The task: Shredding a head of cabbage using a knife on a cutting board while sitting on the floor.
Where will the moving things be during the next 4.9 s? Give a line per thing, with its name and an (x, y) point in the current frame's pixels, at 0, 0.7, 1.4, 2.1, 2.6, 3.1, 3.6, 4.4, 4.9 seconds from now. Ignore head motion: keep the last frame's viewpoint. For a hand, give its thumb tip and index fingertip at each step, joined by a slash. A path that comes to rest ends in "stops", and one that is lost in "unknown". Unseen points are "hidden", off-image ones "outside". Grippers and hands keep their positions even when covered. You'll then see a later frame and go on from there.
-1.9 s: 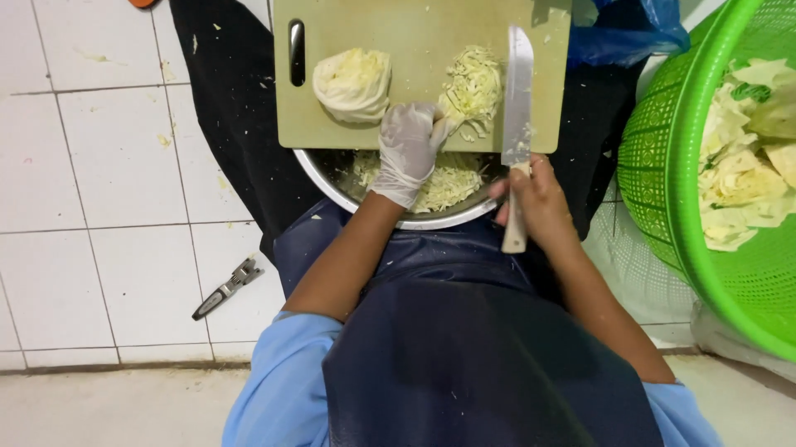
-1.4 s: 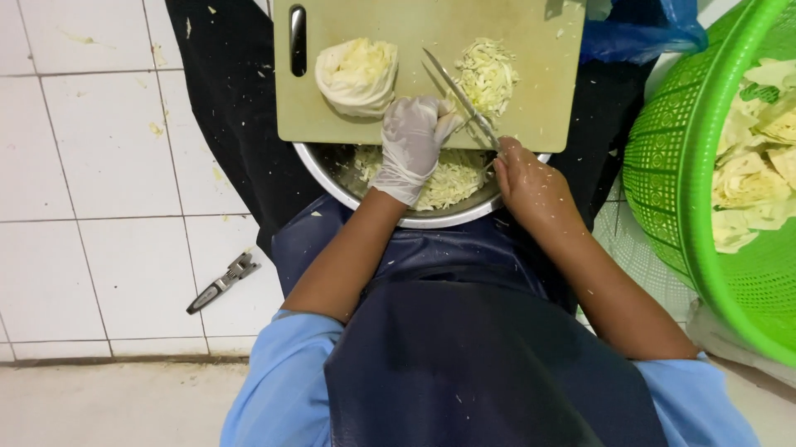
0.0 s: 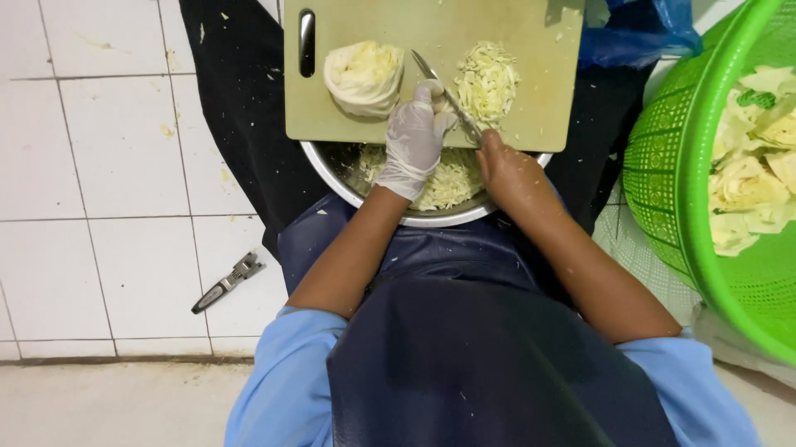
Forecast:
kitchen knife with pale handle: (466, 122) (474, 130) (534, 61) (489, 127) (487, 65) (471, 90) (451, 88) (446, 92) (439, 97)
large cabbage chunk: (363, 78) (363, 78) (363, 78) (352, 70) (388, 70) (401, 70) (400, 71) (403, 75) (399, 88)
left hand: (457, 116)/(440, 94) (450, 115)/(439, 93) (439, 152)/(439, 109) (387, 117)/(311, 29) (420, 116)/(381, 53) (439, 126)/(407, 80) (433, 121)/(403, 82) (428, 127)/(407, 92) (429, 131)/(401, 107)
right hand: (479, 157)/(485, 142) (486, 166)/(492, 150) (548, 98)/(558, 80) (521, 154)/(520, 139) (506, 96)/(512, 73) (499, 134)/(508, 118) (486, 129)/(478, 103) (474, 135)/(470, 118) (476, 140)/(467, 121)

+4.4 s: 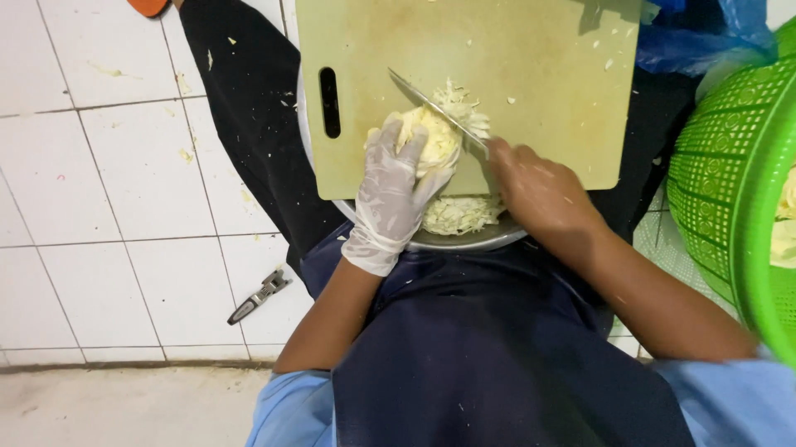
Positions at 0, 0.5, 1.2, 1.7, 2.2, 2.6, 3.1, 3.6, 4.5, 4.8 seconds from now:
kitchen knife with pale handle: (468, 132) (460, 142) (450, 140) (452, 143) (454, 142) (459, 161) (453, 169) (455, 167) (449, 164) (452, 160)
large cabbage chunk: (420, 142) (420, 149) (420, 149) (420, 150) (424, 152) (420, 154) (419, 155) (420, 157) (415, 153) (420, 158)
left hand: (449, 173)/(425, 136) (450, 175)/(419, 149) (437, 176)/(418, 154) (436, 178)/(414, 158) (433, 182)/(412, 162) (434, 179)/(412, 165) (436, 190)/(410, 164) (434, 197)/(410, 168) (427, 188)/(410, 164) (432, 185)/(412, 158)
right hand: (499, 179)/(495, 158) (502, 189)/(493, 168) (488, 177)/(481, 160) (491, 189)/(483, 169) (490, 184)/(487, 167) (496, 206)/(493, 186) (495, 217)/(489, 188) (490, 207)/(493, 189) (497, 202)/(486, 179) (507, 192)/(493, 174)

